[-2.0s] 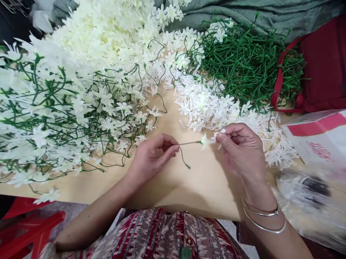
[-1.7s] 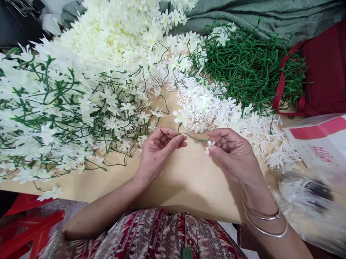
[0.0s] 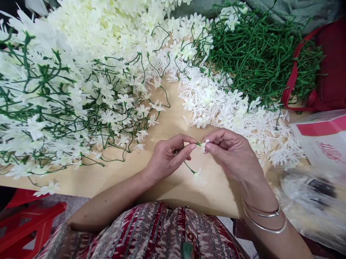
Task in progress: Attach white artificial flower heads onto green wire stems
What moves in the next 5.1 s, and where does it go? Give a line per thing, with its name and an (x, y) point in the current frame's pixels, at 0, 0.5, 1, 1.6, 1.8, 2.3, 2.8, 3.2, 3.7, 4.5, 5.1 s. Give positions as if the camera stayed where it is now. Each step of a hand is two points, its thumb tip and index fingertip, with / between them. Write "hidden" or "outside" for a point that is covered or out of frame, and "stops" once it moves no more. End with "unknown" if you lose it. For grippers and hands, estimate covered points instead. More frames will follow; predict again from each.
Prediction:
white flower head: (205, 146) (201, 147) (199, 147) (199, 141) (198, 143) (197, 147) hidden hidden hidden hidden hidden
white flower head: hidden hidden hidden hidden hidden hidden hidden hidden hidden (186, 108) (181, 103)
left hand: (196, 147)/(196, 146) (196, 147)/(195, 151) (196, 147)/(193, 151) (192, 143)/(191, 146) (193, 144)/(193, 146) (197, 147)/(196, 150) (160, 134)/(126, 106) (188, 121)/(197, 104) (189, 105)/(189, 106) (185, 107)/(185, 104) (179, 105)/(179, 105)
right hand: (201, 145)/(205, 144) (198, 145)/(202, 147) (195, 146)/(200, 148) (209, 138)/(206, 133) (199, 144)/(200, 138) (194, 147)/(198, 149) (209, 138)/(210, 136) (208, 135)/(207, 137) (207, 134)/(205, 137) (195, 120)/(186, 125) (179, 109)/(178, 115)

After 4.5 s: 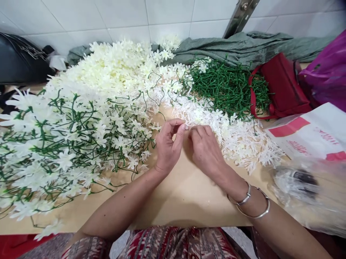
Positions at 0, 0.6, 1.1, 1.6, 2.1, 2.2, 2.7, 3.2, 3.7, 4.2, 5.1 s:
white flower head: (185, 127) (182, 125) (192, 128) (198, 131) (198, 132) (196, 133) (198, 133) (202, 131) (221, 125) (224, 122) (223, 121)
left hand: (184, 127)/(184, 125) (181, 126)/(180, 126) (191, 128)/(189, 128) (197, 132)/(194, 129) (195, 136)/(195, 131) (195, 136)/(196, 131) (195, 134)/(194, 132) (196, 133)/(194, 131) (201, 111)/(204, 104) (189, 94)/(191, 97) (191, 91)/(190, 93)
right hand: (193, 136)/(187, 141) (179, 128)/(178, 134) (203, 131)/(200, 134) (198, 136)/(202, 131) (197, 135)/(197, 127) (197, 135)/(196, 132) (198, 135)/(200, 136) (204, 132)/(207, 134) (220, 124)/(224, 128) (227, 121)/(230, 124) (224, 121)/(227, 124)

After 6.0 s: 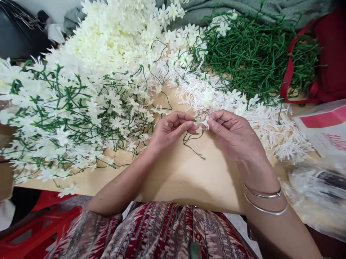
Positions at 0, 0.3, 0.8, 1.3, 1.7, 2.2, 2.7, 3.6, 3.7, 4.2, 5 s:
white flower head: (206, 122) (212, 123) (219, 120) (207, 124) (203, 125) (198, 126) (199, 124) (199, 124) (199, 124) (198, 125) (193, 120)
green wire stem: (189, 138) (185, 135) (186, 161) (187, 141) (188, 143) (189, 144) (191, 144) (190, 143) (190, 142) (188, 140) (184, 138)
green wire stem: (191, 149) (192, 148) (183, 165) (184, 153) stops
left hand: (196, 124)/(191, 122) (187, 114)/(184, 118) (208, 152)/(201, 154) (196, 124)/(190, 126) (200, 128)/(194, 130) (199, 129)/(192, 132) (199, 128)/(193, 131) (197, 127)/(191, 130) (197, 127)/(191, 130) (195, 127)/(191, 130) (190, 122)/(188, 123)
right hand: (204, 123)/(207, 122) (211, 122)/(212, 121) (216, 118)/(218, 120) (206, 123)/(207, 123) (200, 125)/(203, 126) (196, 125)/(201, 128) (197, 124)/(201, 127) (196, 125)/(200, 126) (197, 125)/(199, 123) (196, 126)/(199, 126) (208, 115)/(204, 117)

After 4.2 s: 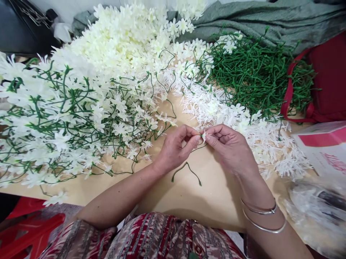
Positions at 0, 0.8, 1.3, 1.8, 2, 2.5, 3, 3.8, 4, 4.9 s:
white flower head: (204, 135) (200, 131) (200, 134) (211, 157) (215, 150) (205, 155) (197, 159) stops
green wire stem: (193, 150) (189, 150) (190, 149) (191, 157) (190, 156) (197, 145) (184, 153) stops
left hand: (201, 138)/(196, 140) (198, 132)/(194, 133) (194, 132)/(192, 138) (207, 144)/(202, 140) (203, 139)/(197, 138) (201, 142)/(199, 143) (197, 141)/(201, 139) (193, 130)/(191, 129) (196, 134)/(192, 132) (196, 131)/(190, 134)
right hand: (201, 136)/(204, 137) (215, 127)/(210, 128) (203, 138)/(207, 134) (204, 142)/(205, 142) (213, 134)/(212, 131) (203, 135)/(199, 130) (218, 128)/(213, 125) (207, 133)/(205, 133) (201, 137)/(201, 130) (204, 138)/(208, 140)

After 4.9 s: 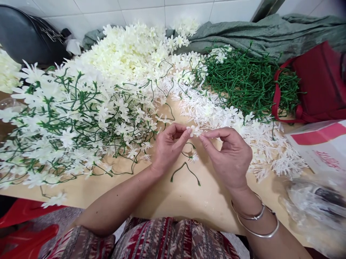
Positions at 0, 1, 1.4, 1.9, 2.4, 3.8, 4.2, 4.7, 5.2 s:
white flower head: (195, 157) (195, 157) (195, 157) (195, 157) (195, 157) (195, 157) (195, 157) (200, 149) (203, 145)
green wire stem: (183, 152) (183, 152) (183, 152) (183, 152) (183, 152) (183, 152) (183, 152) (186, 149) (186, 145)
white flower head: (195, 132) (200, 137) (200, 132) (201, 132) (201, 133) (206, 135) (219, 128) (214, 133) (214, 134)
left hand: (193, 130)/(188, 134) (203, 138)/(197, 138) (201, 135)/(194, 133) (201, 137)/(197, 136) (200, 138)/(200, 137) (197, 138)/(200, 133) (193, 138)/(196, 137) (196, 141)/(196, 140) (197, 136)/(196, 133)
right hand: (201, 137)/(205, 138) (203, 138)/(203, 144) (203, 136)/(208, 134) (204, 134)/(205, 138) (203, 135)/(209, 134) (205, 136)/(208, 136) (214, 129)/(220, 131) (212, 135)/(214, 134) (210, 137)/(211, 134)

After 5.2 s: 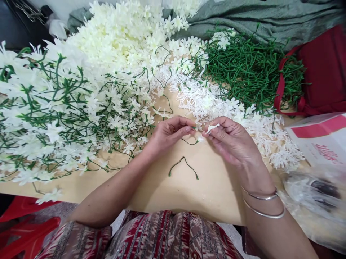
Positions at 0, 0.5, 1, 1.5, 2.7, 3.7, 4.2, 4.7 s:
white flower head: (202, 139) (204, 147) (204, 149) (205, 150) (206, 145) (211, 145) (211, 144) (209, 140)
green wire stem: (184, 140) (186, 143) (185, 143) (186, 146) (189, 142) (190, 141) (191, 142) (187, 138)
white flower head: (212, 128) (208, 133) (208, 135) (208, 135) (201, 132) (203, 133) (202, 132) (205, 132)
left hand: (195, 129)/(194, 126) (199, 131)/(196, 129) (199, 132)/(196, 131) (198, 133)/(197, 134) (201, 132)/(196, 136) (202, 133)/(198, 137) (204, 135)/(200, 139) (199, 129)/(196, 132)
right hand: (209, 130)/(210, 128) (202, 135)/(206, 133) (203, 136)/(206, 135) (205, 136)/(210, 135) (196, 133)/(203, 134) (200, 133)/(206, 137) (198, 132)/(204, 135) (202, 131)/(204, 131)

